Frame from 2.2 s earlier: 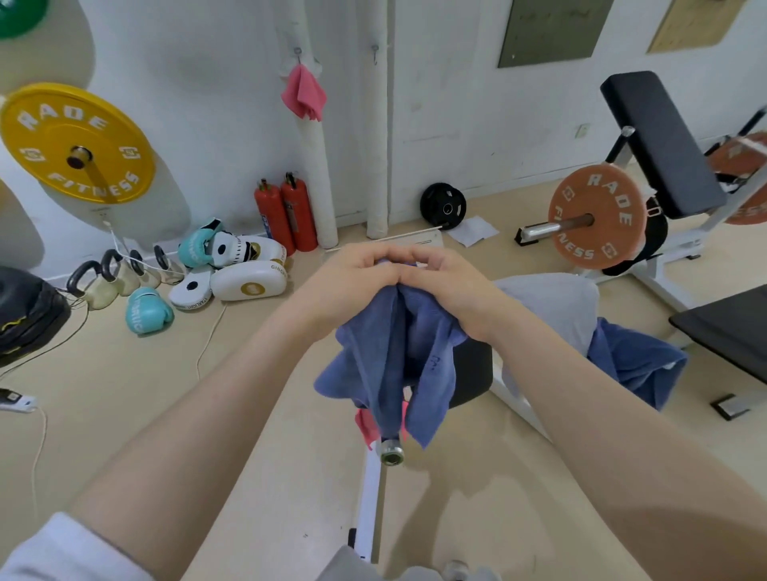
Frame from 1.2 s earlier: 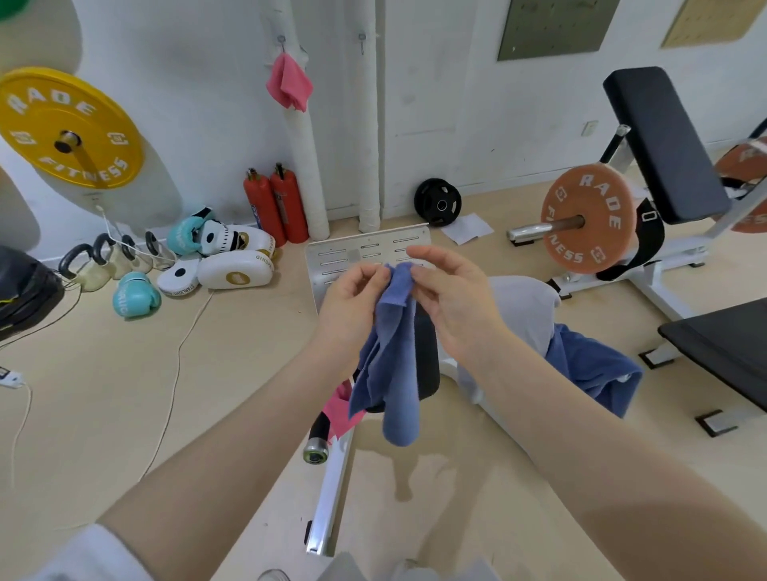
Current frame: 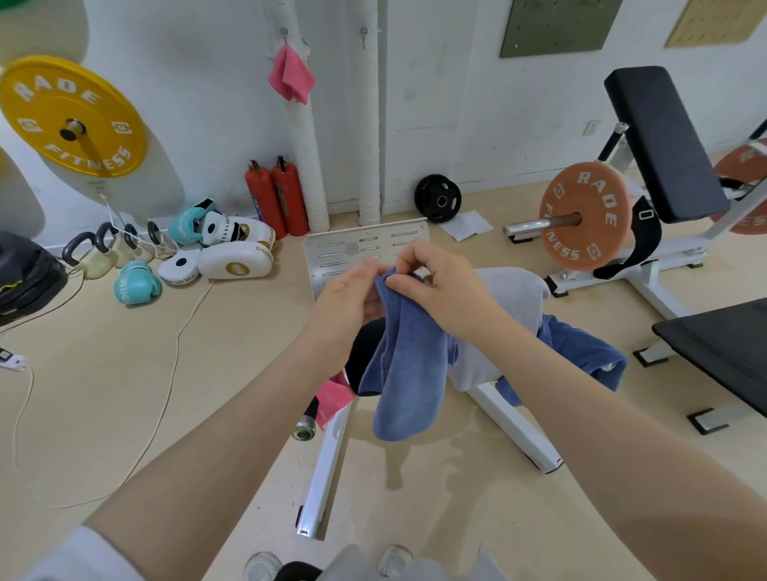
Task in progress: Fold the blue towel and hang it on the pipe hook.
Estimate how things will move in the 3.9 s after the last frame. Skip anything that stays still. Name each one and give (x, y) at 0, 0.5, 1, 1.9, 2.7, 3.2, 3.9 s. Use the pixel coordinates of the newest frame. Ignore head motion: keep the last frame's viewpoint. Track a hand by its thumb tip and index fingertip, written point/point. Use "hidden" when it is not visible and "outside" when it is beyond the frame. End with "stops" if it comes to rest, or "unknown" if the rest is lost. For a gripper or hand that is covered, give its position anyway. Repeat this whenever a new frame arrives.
blue towel: (409, 359) (402, 364) (402, 340) (403, 317) (406, 293) (414, 326) (306, 345)
left hand: (378, 256)/(407, 273) (380, 260)/(391, 265) (341, 241)/(348, 247) (319, 244)/(321, 248) (389, 226)/(389, 226) (420, 243)/(424, 245) (325, 254)/(335, 256)
right hand: (385, 276)/(399, 280) (404, 286)/(403, 302) (435, 317)/(471, 325) (490, 274)/(483, 286) (464, 248)/(458, 229) (423, 258)/(426, 260) (341, 274)/(360, 296)

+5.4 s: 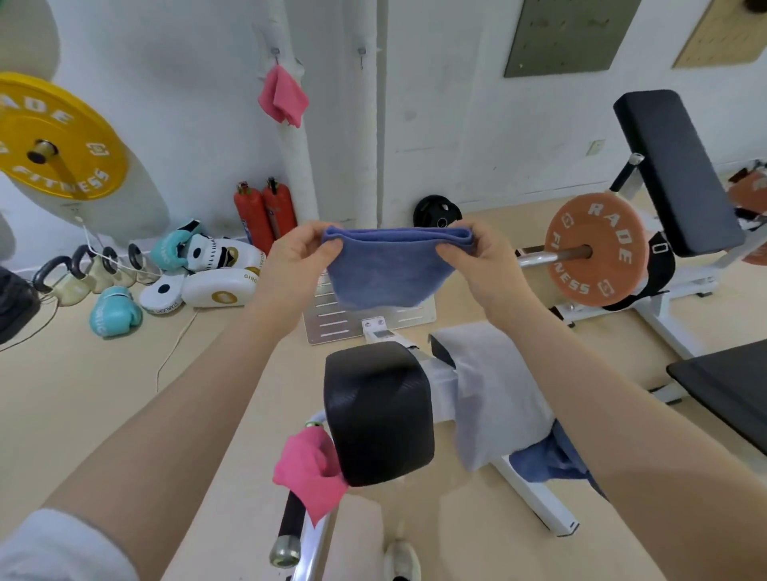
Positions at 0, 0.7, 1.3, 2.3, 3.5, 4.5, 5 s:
blue towel: (389, 264) (364, 440) (371, 403) (251, 355) (133, 203) (236, 91) (302, 84)
left hand: (334, 238)/(347, 233) (322, 486)/(332, 497) (334, 359)/(342, 348) (213, 318)/(223, 309) (143, 173)/(156, 155) (251, 72)/(247, 66) (307, 64)/(303, 61)
right hand: (441, 248)/(437, 238) (410, 501)/(416, 497) (407, 366)/(409, 363) (282, 302)/(307, 289) (144, 172)/(151, 164) (257, 76)/(254, 68) (318, 70)/(319, 70)

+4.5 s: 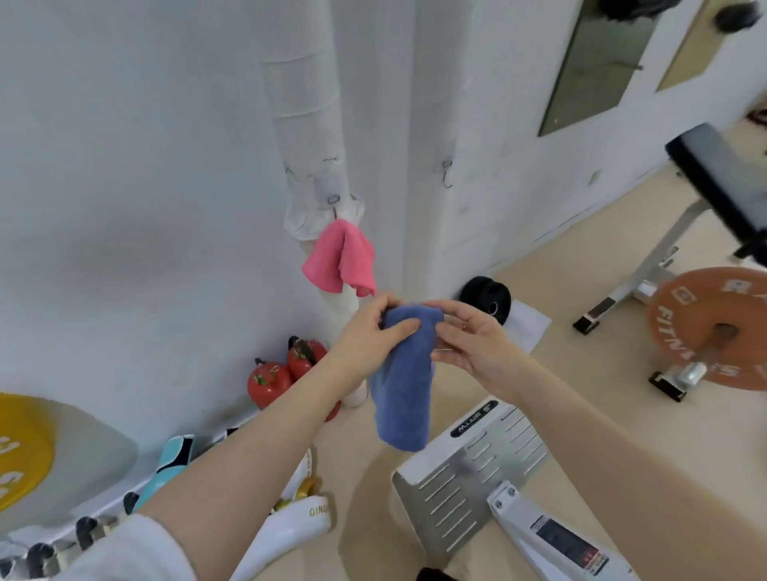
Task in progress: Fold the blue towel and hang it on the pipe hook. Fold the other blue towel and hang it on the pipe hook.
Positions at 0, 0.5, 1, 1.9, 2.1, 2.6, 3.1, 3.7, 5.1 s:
blue towel: (405, 377) (463, 295) (457, 220) (448, 230) (449, 208) (443, 214) stops
left hand: (420, 322)/(414, 315) (464, 247)/(463, 246) (447, 181)/(448, 180) (435, 195)/(435, 196) (435, 204)/(431, 207) (458, 265)/(457, 260) (547, 379)/(563, 380) outside unknown
right hand: (434, 327)/(420, 309) (480, 249)/(480, 249) (471, 178)/(468, 173) (460, 204)/(456, 202) (467, 205)/(461, 205) (515, 276)/(505, 272) (637, 407)/(628, 410) outside unknown

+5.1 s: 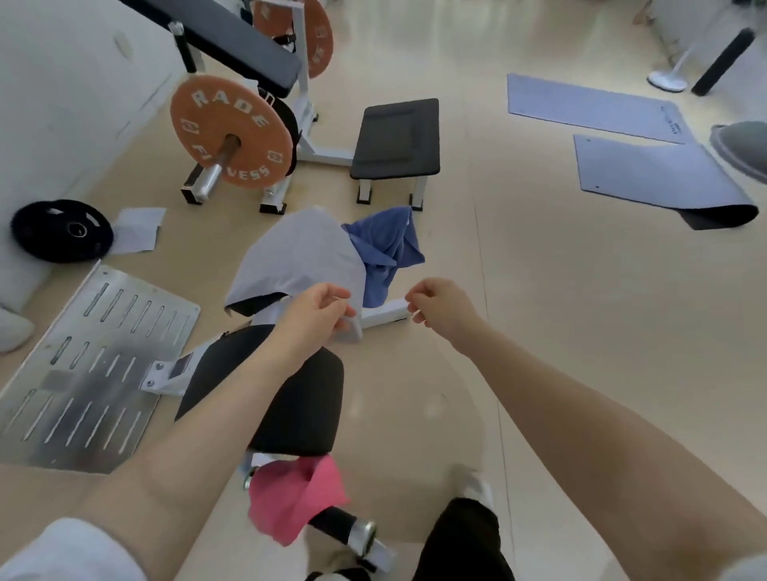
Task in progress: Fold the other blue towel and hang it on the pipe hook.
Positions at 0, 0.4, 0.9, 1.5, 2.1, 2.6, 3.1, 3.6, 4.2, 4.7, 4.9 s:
blue towel: (383, 247) (379, 241) (379, 241) (407, 194) (347, 297) (331, 289) (352, 219) (364, 209) (360, 186) (277, 214) (293, 219)
left hand: (341, 298)/(350, 292) (355, 226)/(359, 221) (376, 216)/(376, 214) (417, 148)/(388, 137) (304, 203)/(318, 200) (315, 216)/(322, 218) (279, 203)/(281, 211) (313, 229)/(330, 241) (343, 119)/(339, 122) (140, 123)/(149, 121) (260, 159)/(194, 118)
right hand: (418, 298)/(411, 305) (411, 204)/(403, 207) (413, 210)/(408, 209) (365, 104)/(366, 125) (289, 174)/(278, 175) (298, 204)/(299, 214) (351, 123)/(371, 130) (358, 81)/(357, 94) (320, 103)/(333, 109) (272, 147)/(278, 162) (266, 162)/(290, 141)

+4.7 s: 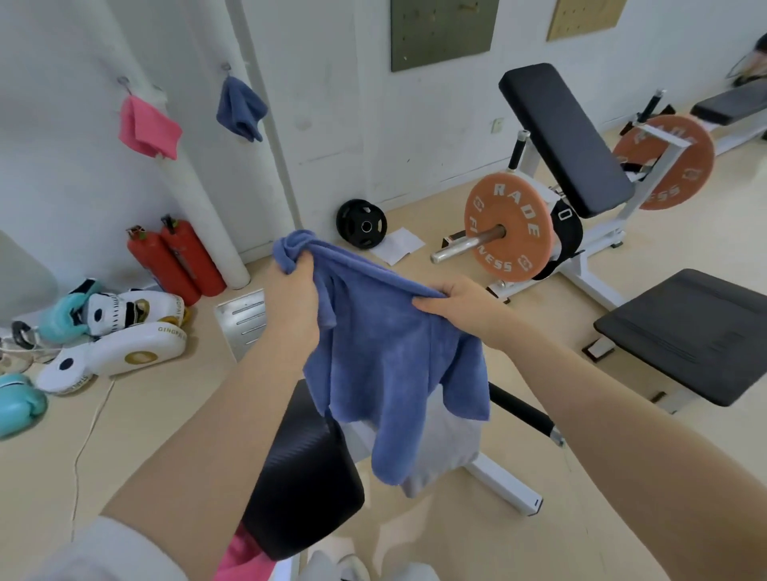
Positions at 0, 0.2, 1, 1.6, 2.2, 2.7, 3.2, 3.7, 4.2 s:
blue towel: (389, 347) (395, 361) (436, 372) (415, 338) (355, 359) (397, 370) (426, 371) (391, 347) (260, 287)
left hand: (311, 244)/(318, 245) (387, 308)/(370, 248) (403, 258)/(412, 263) (368, 277)/(371, 251) (354, 264)/(364, 266) (380, 277)/(394, 276) (416, 293)/(427, 276) (310, 257)/(325, 250) (177, 241)/(182, 231)
right hand: (413, 303)/(416, 313) (398, 311)/(420, 313) (466, 297)/(457, 303) (447, 255)/(442, 240) (361, 288)/(367, 301) (369, 287)/(361, 288) (406, 278)/(414, 281) (387, 310)/(388, 329) (317, 249)/(321, 262)

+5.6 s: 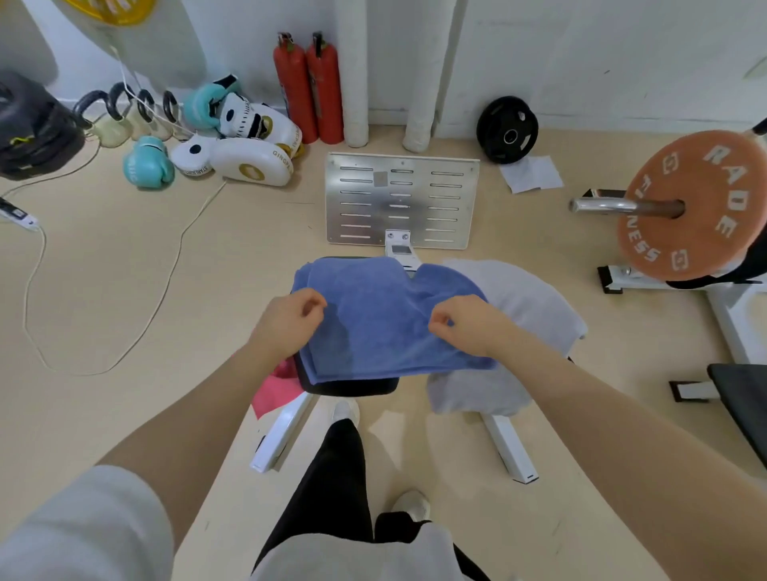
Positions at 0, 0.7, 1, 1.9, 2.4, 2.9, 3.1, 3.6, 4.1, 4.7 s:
blue towel: (386, 321) (372, 314) (374, 312) (357, 290) (374, 303) (383, 315) (384, 324) (385, 330) (375, 340) (372, 266)
left hand: (314, 306)/(324, 306) (314, 263)/(302, 272) (313, 258)/(309, 259) (318, 223)/(335, 246) (324, 302)/(331, 311) (294, 296)/(285, 310) (310, 316)/(307, 332) (322, 365)/(325, 363) (315, 379)/(314, 365) (274, 267)/(280, 251)
right hand: (443, 320)/(454, 335) (334, 253)/(330, 254) (331, 259)/(333, 266) (319, 228)/(318, 226) (335, 239)/(336, 230) (386, 303)/(381, 292) (421, 303)/(414, 303) (476, 315)/(485, 303) (473, 342)/(470, 325) (469, 255)/(466, 227)

